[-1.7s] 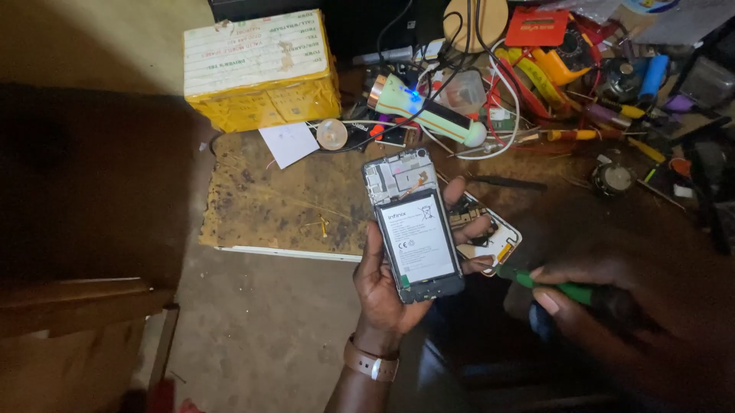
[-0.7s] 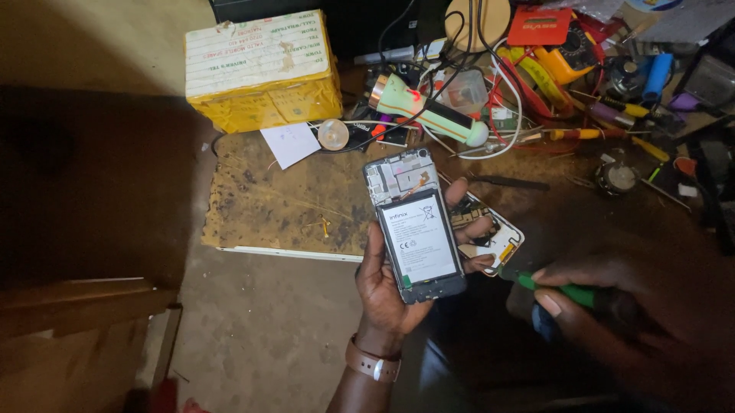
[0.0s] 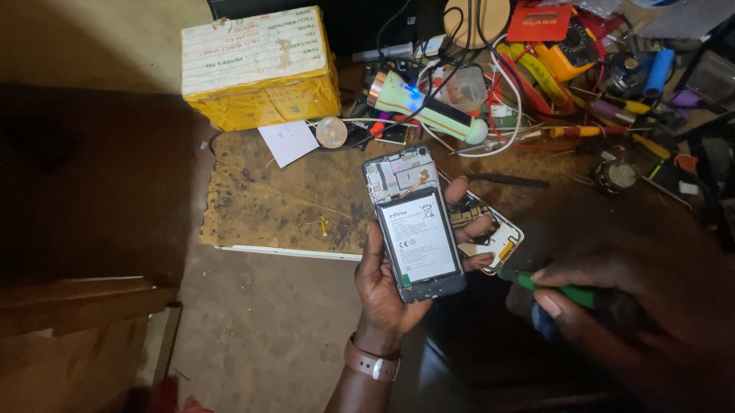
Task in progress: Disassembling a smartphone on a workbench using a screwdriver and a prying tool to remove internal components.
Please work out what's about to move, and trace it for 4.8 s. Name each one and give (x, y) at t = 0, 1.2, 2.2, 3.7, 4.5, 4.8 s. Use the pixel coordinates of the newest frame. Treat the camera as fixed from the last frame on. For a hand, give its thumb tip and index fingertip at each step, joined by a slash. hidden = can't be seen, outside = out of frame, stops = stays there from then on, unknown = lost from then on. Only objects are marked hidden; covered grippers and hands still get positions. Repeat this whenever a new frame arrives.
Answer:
opened smartphone body with battery: (413, 225) (422, 230) (470, 260) (458, 267) (455, 263) (453, 262)
green-handled screwdriver: (559, 290) (551, 291) (538, 296) (526, 308) stops
left hand: (371, 224)/(427, 175) (381, 231)/(444, 183) (466, 266)/(460, 209) (443, 264)/(466, 233) (438, 271)/(459, 231) (436, 271)/(458, 227)
right hand: (546, 302)/(539, 276) (537, 305)/(532, 281) (515, 304)/(472, 244) (529, 326)/(480, 270) (532, 323)/(488, 270) (529, 320)/(489, 270)

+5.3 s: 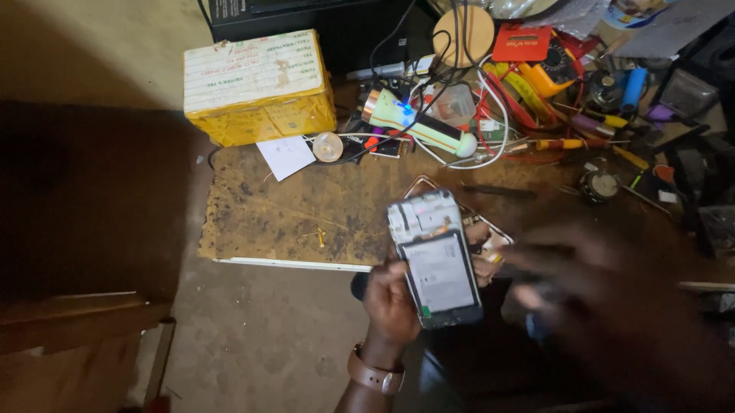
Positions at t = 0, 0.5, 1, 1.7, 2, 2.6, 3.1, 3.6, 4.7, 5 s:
opened smartphone body with battery: (434, 259) (395, 228) (394, 228) (394, 228) (393, 227) (393, 228) (394, 229) (395, 230) (396, 231) (415, 236)
green-handled screwdriver: (540, 293) (491, 310) (493, 307) (501, 305) (492, 307) (491, 307) (492, 308) (492, 312) (494, 315) (520, 292)
left hand: (405, 264)/(445, 209) (358, 233)/(409, 187) (347, 242)/(402, 186) (350, 243)/(404, 186) (350, 241)/(403, 186) (353, 243)/(408, 188) (356, 246)/(405, 186) (354, 244)/(405, 187) (364, 245)/(410, 192) (418, 245)/(400, 201)
right hand: (528, 294)/(503, 254) (496, 330)/(467, 299) (493, 328)/(467, 298) (505, 326)/(480, 295) (494, 329)/(468, 298) (491, 328)/(468, 298) (492, 330)/(469, 301) (496, 335)/(471, 306) (490, 328)/(465, 308) (516, 312)/(506, 291)

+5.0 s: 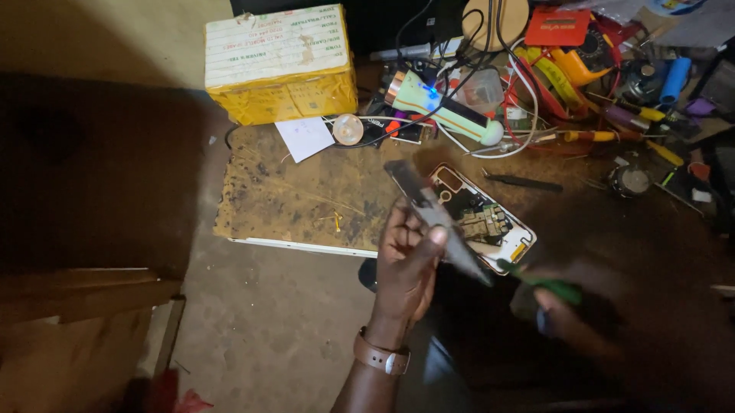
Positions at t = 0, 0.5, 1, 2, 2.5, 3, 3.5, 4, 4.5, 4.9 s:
opened smartphone body with battery: (438, 223) (470, 262) (472, 286) (464, 276) (466, 279) (465, 278) (466, 277) (465, 275) (463, 271) (443, 264)
green-handled screwdriver: (546, 285) (571, 227) (549, 223) (531, 219) (537, 221) (541, 225) (531, 217) (563, 179) (586, 167) (504, 302)
left hand: (441, 232)/(423, 186) (454, 247)/(512, 224) (423, 241)/(464, 219) (416, 225)/(457, 180) (423, 226)/(461, 187) (421, 227)/(459, 185) (420, 225)/(463, 185) (415, 228)/(462, 179) (411, 231)/(460, 183) (391, 226)/(423, 203)
right hand: (540, 304)/(530, 283) (563, 236)/(541, 220) (513, 236)/(486, 225) (506, 252)/(499, 230) (494, 236)/(487, 215) (526, 274)/(498, 233) (486, 228)/(477, 218) (525, 186)/(514, 179) (533, 188)/(532, 175) (458, 304)/(455, 290)

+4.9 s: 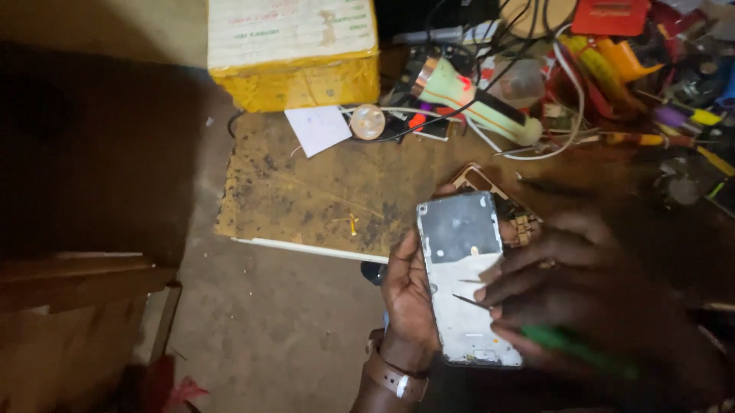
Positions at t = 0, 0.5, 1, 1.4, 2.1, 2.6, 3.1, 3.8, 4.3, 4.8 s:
opened smartphone body with battery: (470, 280) (442, 246) (440, 249) stops
left hand: (412, 235)/(449, 210) (390, 226)/(423, 207) (388, 229)/(433, 169) (380, 230)/(477, 215) (382, 236)/(478, 227) (385, 236)/(486, 231) (385, 237)/(487, 231) (384, 236)/(487, 232) (382, 236)/(482, 229) (384, 236)/(480, 230)
right hand: (493, 334)/(493, 320) (456, 369)/(449, 355) (455, 374)/(444, 360) (451, 374)/(439, 359) (448, 373)/(443, 361) (446, 373)/(446, 363) (451, 379)/(446, 358) (448, 379)/(441, 359) (447, 381)/(441, 357) (444, 371)/(441, 354)

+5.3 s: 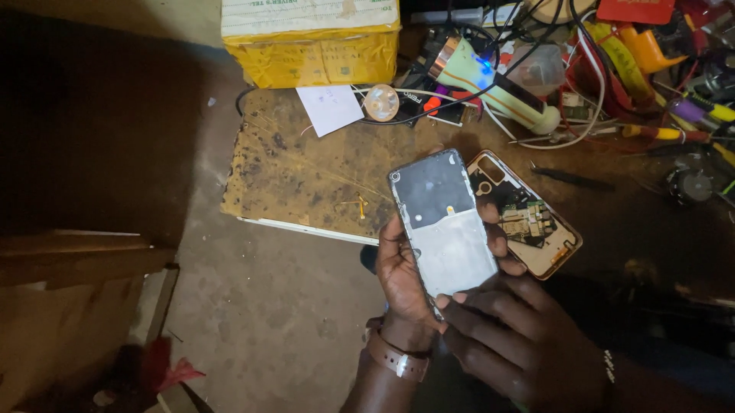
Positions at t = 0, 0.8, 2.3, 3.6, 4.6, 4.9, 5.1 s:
opened smartphone body with battery: (444, 231) (448, 235) (469, 244) (506, 277) (506, 294) stops
green-handled screwdriver: hidden hidden (509, 341) (654, 293) (600, 326) (593, 331) (580, 344)
left hand: (392, 215)/(492, 211) (400, 217)/(445, 161) (420, 225)/(453, 213) (452, 236)/(479, 236) (464, 248)/(488, 237) (461, 248)/(483, 231) (461, 244)/(488, 248)
right hand: (453, 355)/(446, 335) (449, 357)/(449, 338) (466, 321)/(458, 300) (579, 290)/(540, 254) (536, 313)/(502, 289) (528, 309)/(499, 291) (537, 302)/(498, 292)

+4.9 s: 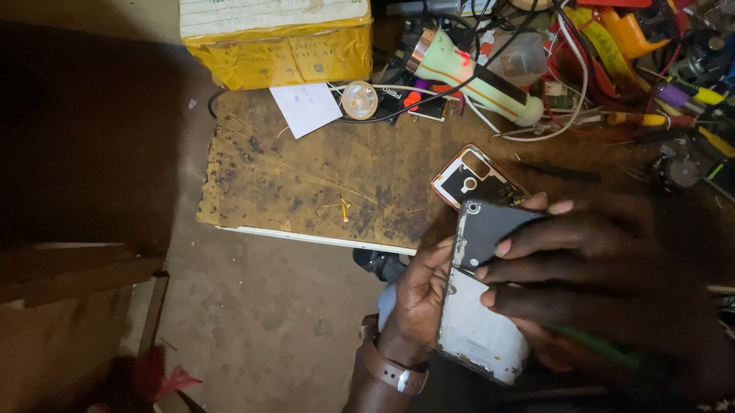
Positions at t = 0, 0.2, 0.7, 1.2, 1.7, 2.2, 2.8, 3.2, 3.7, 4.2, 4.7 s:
opened smartphone body with battery: (494, 291) (494, 291) (493, 286) (495, 282) (498, 280) (498, 282) (493, 280) (499, 279) (502, 279) (498, 283) (506, 283)
green-handled screwdriver: (580, 337) (569, 346) (565, 371) (563, 367) (563, 354) (564, 342) (568, 343) (571, 344) (576, 288) (564, 319) (586, 290)
left hand: (448, 248)/(469, 230) (448, 245)/(474, 248) (443, 239)/(480, 246) (445, 236)/(474, 242) (449, 237)/(475, 241) (448, 258)/(466, 232) (444, 237)/(475, 248) (451, 235)/(486, 248) (459, 233)/(488, 236) (449, 236)/(487, 235) (460, 234)/(495, 239)
right hand: (514, 316)/(484, 297) (524, 303)/(486, 295) (479, 330)/(467, 320) (496, 329)/(469, 323) (494, 322)/(473, 314) (517, 335)/(477, 307) (485, 365)/(465, 341) (508, 322)/(482, 306) (526, 285)/(495, 260) (523, 314)/(485, 289) (540, 292)/(504, 266)

